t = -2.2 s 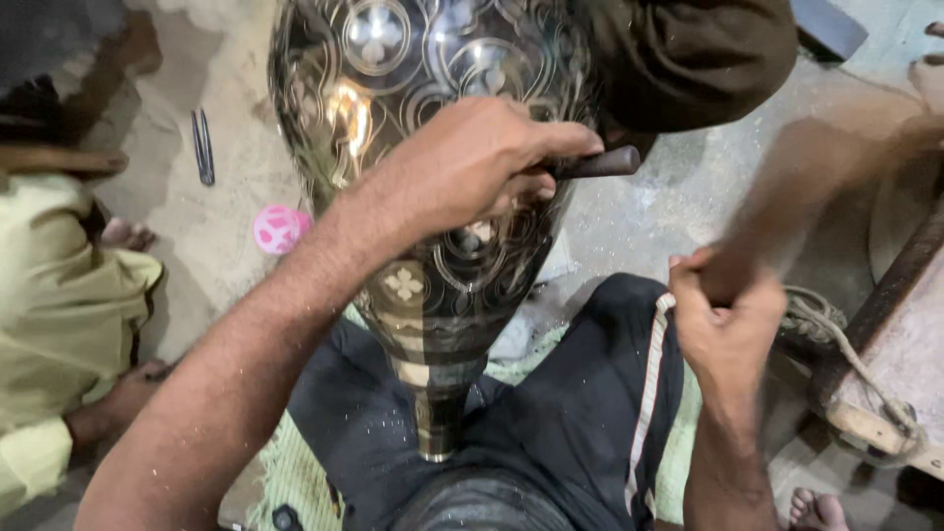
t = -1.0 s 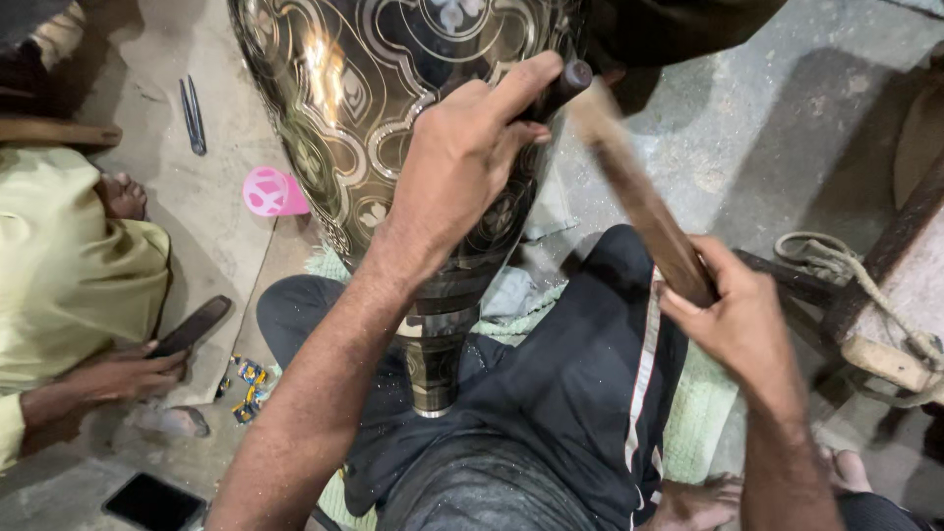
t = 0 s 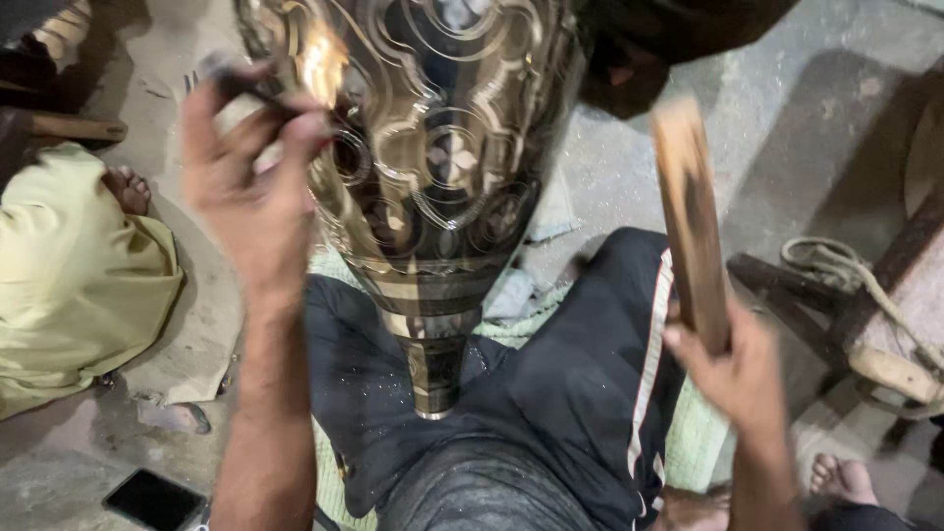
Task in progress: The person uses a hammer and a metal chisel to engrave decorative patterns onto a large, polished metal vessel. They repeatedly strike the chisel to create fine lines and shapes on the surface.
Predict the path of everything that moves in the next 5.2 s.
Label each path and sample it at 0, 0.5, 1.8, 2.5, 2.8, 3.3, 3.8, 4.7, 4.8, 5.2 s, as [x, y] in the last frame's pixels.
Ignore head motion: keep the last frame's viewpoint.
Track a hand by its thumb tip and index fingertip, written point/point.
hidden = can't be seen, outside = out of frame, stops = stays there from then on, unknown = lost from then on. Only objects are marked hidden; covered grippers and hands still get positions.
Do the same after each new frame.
large engraved metal vase: [420, 111] [420, 111] [442, 85] [429, 94] [428, 86] stops
dark metal chisel: [254, 93] [213, 266] [309, 139] [328, 166] [335, 176] [346, 192] [277, 266] outside outside outside
wooden stick mallet: [692, 229] [691, 390] hidden hidden hidden hidden [742, 426] [744, 328] [754, 309] [901, 113]
left hand: [313, 121]/[252, 75] [239, 270]/[210, 251] [305, 127]/[329, 115] [358, 151]/[412, 132] [391, 158]/[438, 146] [312, 181]/[349, 179] [295, 275]/[282, 244] [425, 60]/outside [439, 33]/outside [440, 25]/outside
right hand: [667, 329]/[685, 304] [707, 405]/[727, 381] [634, 72]/[591, 81] [679, 64]/[654, 37] [671, 52]/[683, 23] [733, 196]/[752, 159] [751, 448]/[776, 431] [713, 409]/[725, 371] [724, 399]/[736, 359] [884, 297]/[896, 231]

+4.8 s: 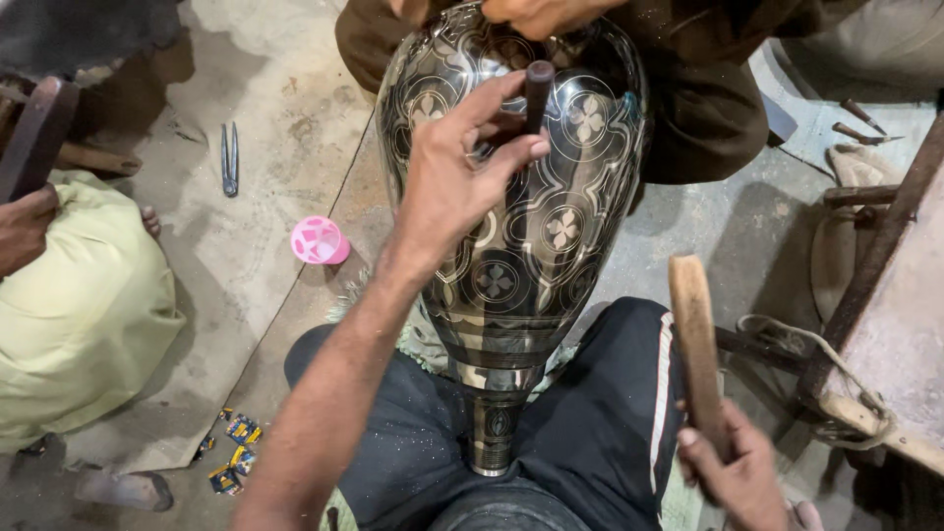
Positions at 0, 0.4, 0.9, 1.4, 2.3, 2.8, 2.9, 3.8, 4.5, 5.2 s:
dark metal chisel: [535, 103] [537, 104] [532, 103] [530, 113] [522, 133] [513, 135] [515, 146] [489, 203] [493, 196] [535, 96]
wooden stick mallet: [698, 366] [788, 239] [801, 94] [711, 55] [651, 83] [615, 50] [607, 93] [548, 126] [565, 119] [710, 86]
left hand: [543, 144]/[526, 72] [536, 138]/[524, 70] [522, 142]/[523, 67] [539, 153]/[519, 89] [517, 157]/[515, 103] [524, 160]/[506, 112] [520, 158]/[514, 117] [509, 171]/[507, 159] [507, 173]/[496, 160] [520, 127]/[532, 67]
right hand: [684, 438]/[686, 407] [792, 352]/[792, 310] [786, 196]/[782, 158] [796, 128]/[797, 93] [791, 127]/[784, 92] [743, 118]/[760, 80] [755, 117]/[755, 72] [720, 127]/[740, 104] [699, 115]/[714, 87] [822, 174]/[810, 130]

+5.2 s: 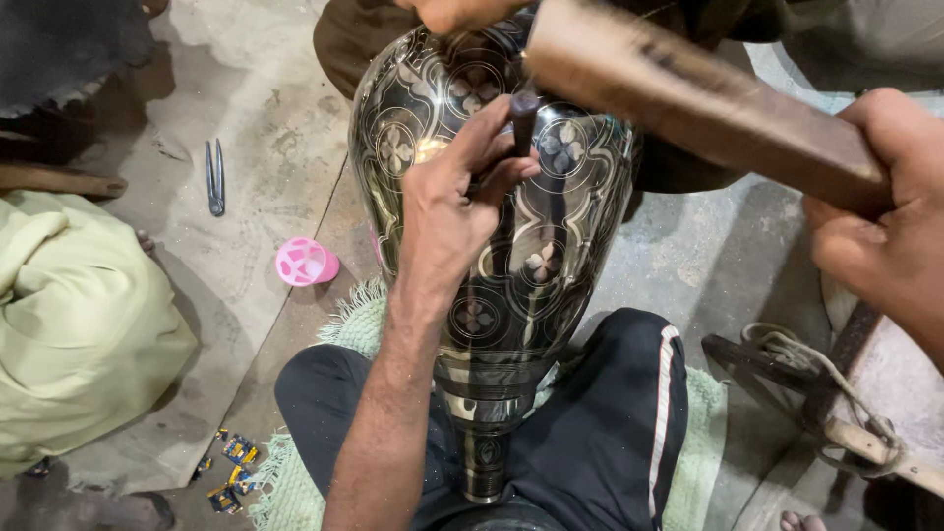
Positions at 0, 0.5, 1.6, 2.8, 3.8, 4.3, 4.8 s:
dark metal chisel: [522, 127] [525, 128] [516, 148] [504, 145] [495, 172] [481, 207] [484, 208]
wooden stick mallet: [711, 111] [679, 88] [694, 85] [743, 75] [573, 113] [570, 141] [561, 142]
left hand: [508, 157]/[517, 99] [518, 165]/[517, 97] [522, 175]/[501, 122] [506, 176]/[500, 118] [507, 179]/[494, 155] [498, 205]/[486, 192] [496, 192]/[498, 181]
right hand: [835, 207]/[821, 160] [812, 187]/[802, 150] [796, 159]/[817, 120] [800, 136]/[812, 91] [755, 159]/[755, 118] [742, 159]/[735, 117] [721, 175]/[739, 142]

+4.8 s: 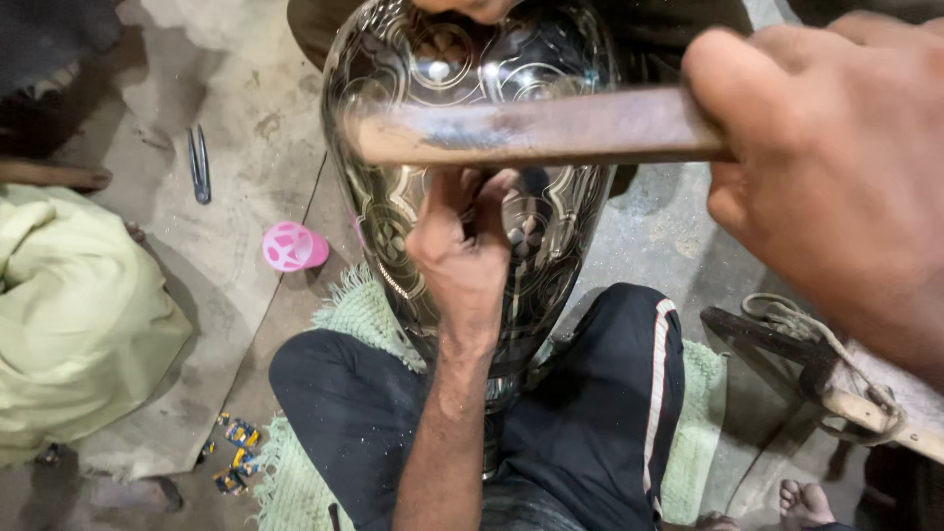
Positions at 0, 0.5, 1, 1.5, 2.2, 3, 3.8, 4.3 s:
dark metal chisel: [472, 199] [473, 206] [476, 220] [494, 130] [586, 173] [597, 196] [596, 188] [587, 182]
wooden stick mallet: [543, 128] [447, 118] [494, 160] [840, 143] [753, 237] [715, 228] [770, 221] [706, 207]
left hand: [483, 182]/[485, 171] [495, 184]/[481, 177] [496, 189]/[488, 186] [510, 168]/[499, 95] [535, 180]/[601, 138] [563, 218]/[608, 178] [533, 201]/[598, 163] [543, 192]/[595, 163]
right hand: [714, 156]/[731, 120] [670, 124]/[686, 108] [686, 127]/[693, 122] [732, 279]/[752, 212] [702, 344]/[729, 306] [687, 321]/[718, 305] [694, 302]/[728, 299] [714, 291]/[747, 281]

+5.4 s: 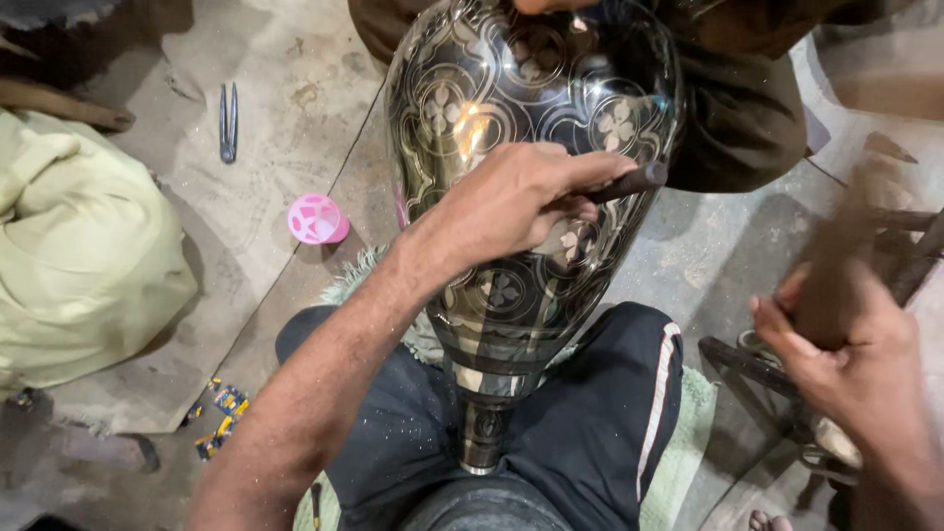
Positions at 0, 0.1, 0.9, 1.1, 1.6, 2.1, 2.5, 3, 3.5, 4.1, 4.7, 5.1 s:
dark metal chisel: [622, 184] [623, 185] [638, 210] [642, 224] [643, 242] [638, 237] [621, 206] [636, 213] [634, 222] [632, 214] [615, 208] [598, 196]
wooden stick mallet: [853, 236] [771, 215] [859, 230] [772, 270] [730, 275] [841, 327] [842, 338] [824, 284] [831, 318] [834, 293] [727, 236] [804, 228]
left hand: [577, 210]/[629, 165] [569, 205]/[627, 163] [588, 205]/[642, 198] [603, 207]/[656, 203] [610, 219]/[645, 223] [585, 222]/[646, 223] [587, 217]/[647, 182] [585, 212]/[650, 189] [582, 206]/[653, 193] [582, 209]/[646, 184] [569, 219]/[622, 183] [567, 219]/[603, 175]
right hand: [759, 318]/[785, 303] [771, 311]/[800, 297] [735, 316]/[757, 313] [687, 326]/[710, 324] [701, 332]/[721, 341] [685, 345]/[710, 348] [705, 342]/[728, 344] [711, 356]/[746, 338] [706, 335]/[732, 337] [718, 328]/[743, 325] [735, 311]/[752, 314] [743, 296]/[763, 297]

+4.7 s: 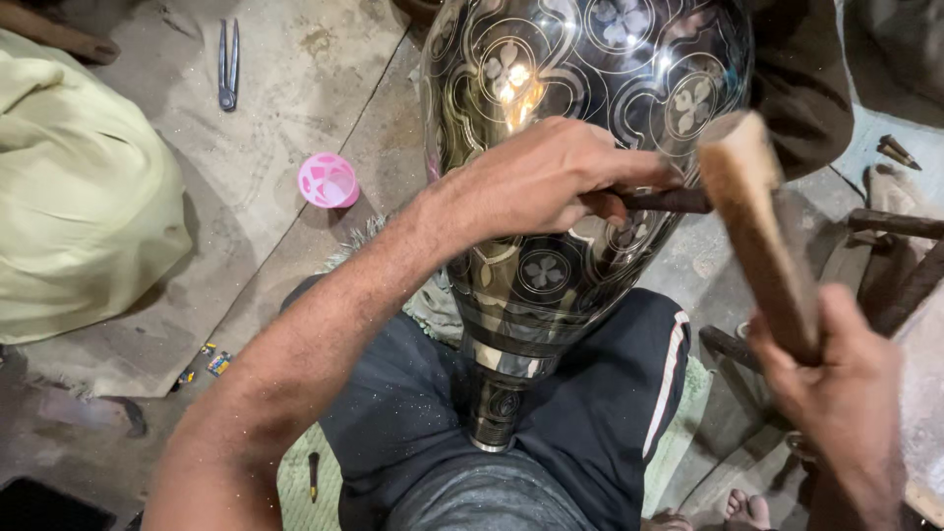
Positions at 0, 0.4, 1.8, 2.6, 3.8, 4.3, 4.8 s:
dark metal chisel: [664, 201] [649, 187] [714, 158] [714, 176] [716, 176] [708, 173] [699, 157]
wooden stick mallet: [764, 239] [851, 238] [899, 253] [773, 233] [816, 210] [891, 226] [899, 188]
left hand: [610, 208]/[677, 176] [610, 208]/[660, 165] [668, 187]/[737, 127] [662, 180]/[742, 156] [632, 178]/[728, 146] [655, 186]/[714, 145] [640, 179]/[709, 133]
right hand: [764, 315]/[781, 320] [776, 301]/[798, 305] [770, 329]/[781, 324] [759, 300]/[769, 306] [797, 281]/[813, 297] [809, 284]/[832, 268] [817, 249]/[837, 241]

